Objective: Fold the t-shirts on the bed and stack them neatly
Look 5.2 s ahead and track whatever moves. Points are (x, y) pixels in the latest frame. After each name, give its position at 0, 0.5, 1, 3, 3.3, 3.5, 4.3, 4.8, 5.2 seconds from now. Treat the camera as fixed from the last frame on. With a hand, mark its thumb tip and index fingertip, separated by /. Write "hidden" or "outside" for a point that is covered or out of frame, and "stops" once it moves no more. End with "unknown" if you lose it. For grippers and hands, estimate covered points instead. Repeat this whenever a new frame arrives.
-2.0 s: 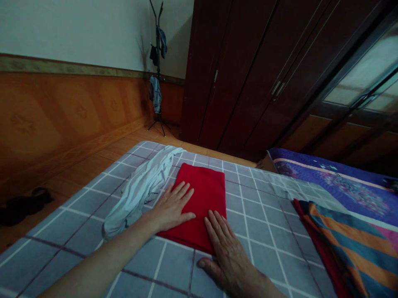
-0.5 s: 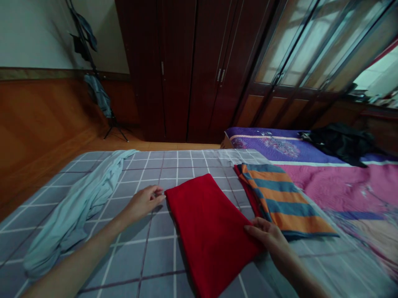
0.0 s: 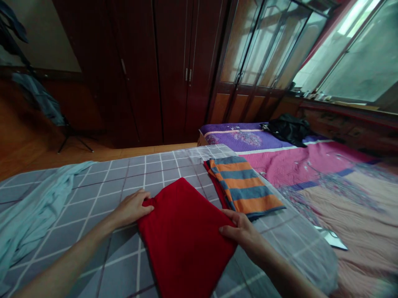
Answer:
red folded t-shirt: (187, 234) (236, 203) (248, 187) (213, 165) stops
light blue t-shirt with black label: (34, 207) (34, 207) (34, 207) (34, 207) (34, 207) (34, 207) outside (73, 215) (87, 197)
left hand: (152, 206)/(148, 206) (193, 173)/(187, 170) (223, 163)/(217, 160) (239, 192)/(220, 170) (237, 191)/(220, 169) (237, 191)/(221, 169) (15, 219)/(9, 216) (88, 192)/(102, 189) (71, 202)/(72, 194)
right hand: (219, 232)/(208, 218) (269, 205)/(255, 189) (270, 197)/(267, 195) (240, 173)/(233, 168) (256, 188)/(249, 177) unknown

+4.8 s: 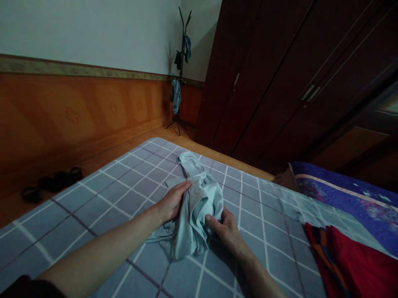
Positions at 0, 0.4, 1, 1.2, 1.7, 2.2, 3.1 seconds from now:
light blue t-shirt with black label: (196, 207) (198, 192) (204, 195) (204, 196) (203, 193) (210, 194) (214, 193)
left hand: (196, 184)/(201, 185) (179, 180)/(180, 173) (176, 179)/(174, 170) (177, 181)/(176, 170) (163, 177)/(161, 169) (164, 167)/(164, 166) (211, 215)/(203, 224)
right hand: (207, 215)/(205, 205) (243, 199)/(245, 199) (252, 200)/(252, 196) (254, 199)/(254, 194) (203, 224)/(201, 219) (244, 202)/(240, 204) (218, 219)/(211, 210)

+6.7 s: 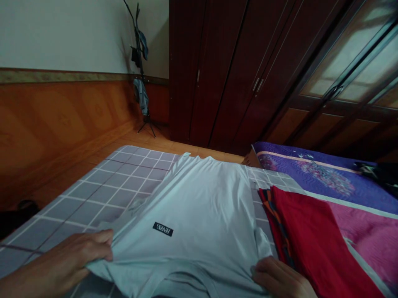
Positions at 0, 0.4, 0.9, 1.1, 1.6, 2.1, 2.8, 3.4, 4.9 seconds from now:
light blue t-shirt with black label: hidden (192, 234) (199, 222) (198, 218) (197, 209) (195, 203) (194, 206) (194, 209) (193, 215)

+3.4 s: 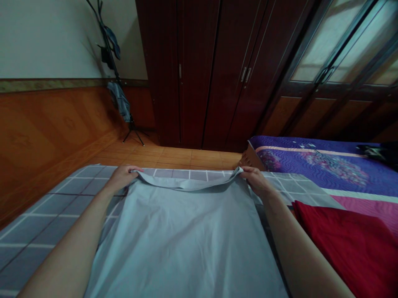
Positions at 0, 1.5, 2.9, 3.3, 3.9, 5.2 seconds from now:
light blue t-shirt with black label: (188, 242) (189, 245) (189, 245) (183, 249) (181, 255) (176, 282)
left hand: (137, 174)/(142, 172) (171, 190)/(172, 175) outside outside (68, 273)/(75, 275) (111, 214)/(104, 217)
right hand: (236, 176)/(232, 176) (207, 190)/(208, 175) (219, 213)/(221, 195) (225, 220)/(226, 201) stops

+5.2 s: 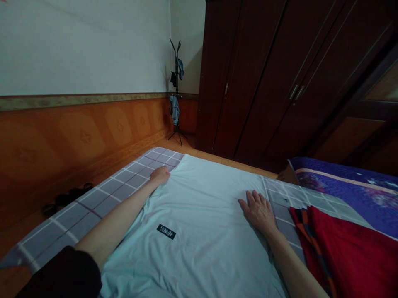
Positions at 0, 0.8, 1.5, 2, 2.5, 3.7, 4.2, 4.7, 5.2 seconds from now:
light blue t-shirt with black label: (202, 222) (206, 235) (206, 235) (199, 241) (198, 255) (195, 243) (193, 242) (190, 241) (188, 237)
left hand: (172, 173)/(168, 174) (185, 190)/(184, 179) (179, 247)/(189, 224) outside outside outside outside outside outside
right hand: (242, 201)/(248, 193) (248, 200)/(257, 192) (234, 239)/(236, 217) unknown

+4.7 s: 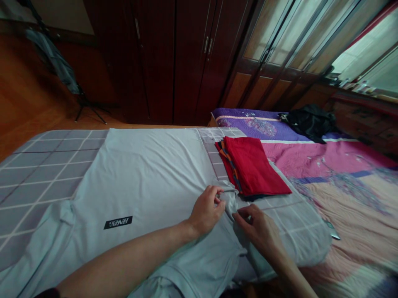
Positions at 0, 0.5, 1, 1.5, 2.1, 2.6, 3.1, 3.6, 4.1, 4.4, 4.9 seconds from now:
left hand: (223, 202)/(226, 194) (219, 205)/(226, 190) (226, 213)/(234, 197) (219, 182)/(213, 177) (199, 182)/(206, 179) (196, 198)/(195, 200) (211, 187)/(215, 182) (210, 185)/(219, 180) (203, 193)/(208, 195) (197, 211)/(199, 216) (212, 246)/(211, 244)
right hand: (237, 211)/(239, 214) (242, 208)/(244, 213) (250, 212)/(249, 204) (210, 249)/(195, 237) (242, 243)/(237, 238) (238, 243)/(238, 251) (242, 237)/(246, 247) (239, 232)/(240, 235) (240, 231)/(237, 233) (227, 208)/(217, 206) (211, 192)/(207, 188)

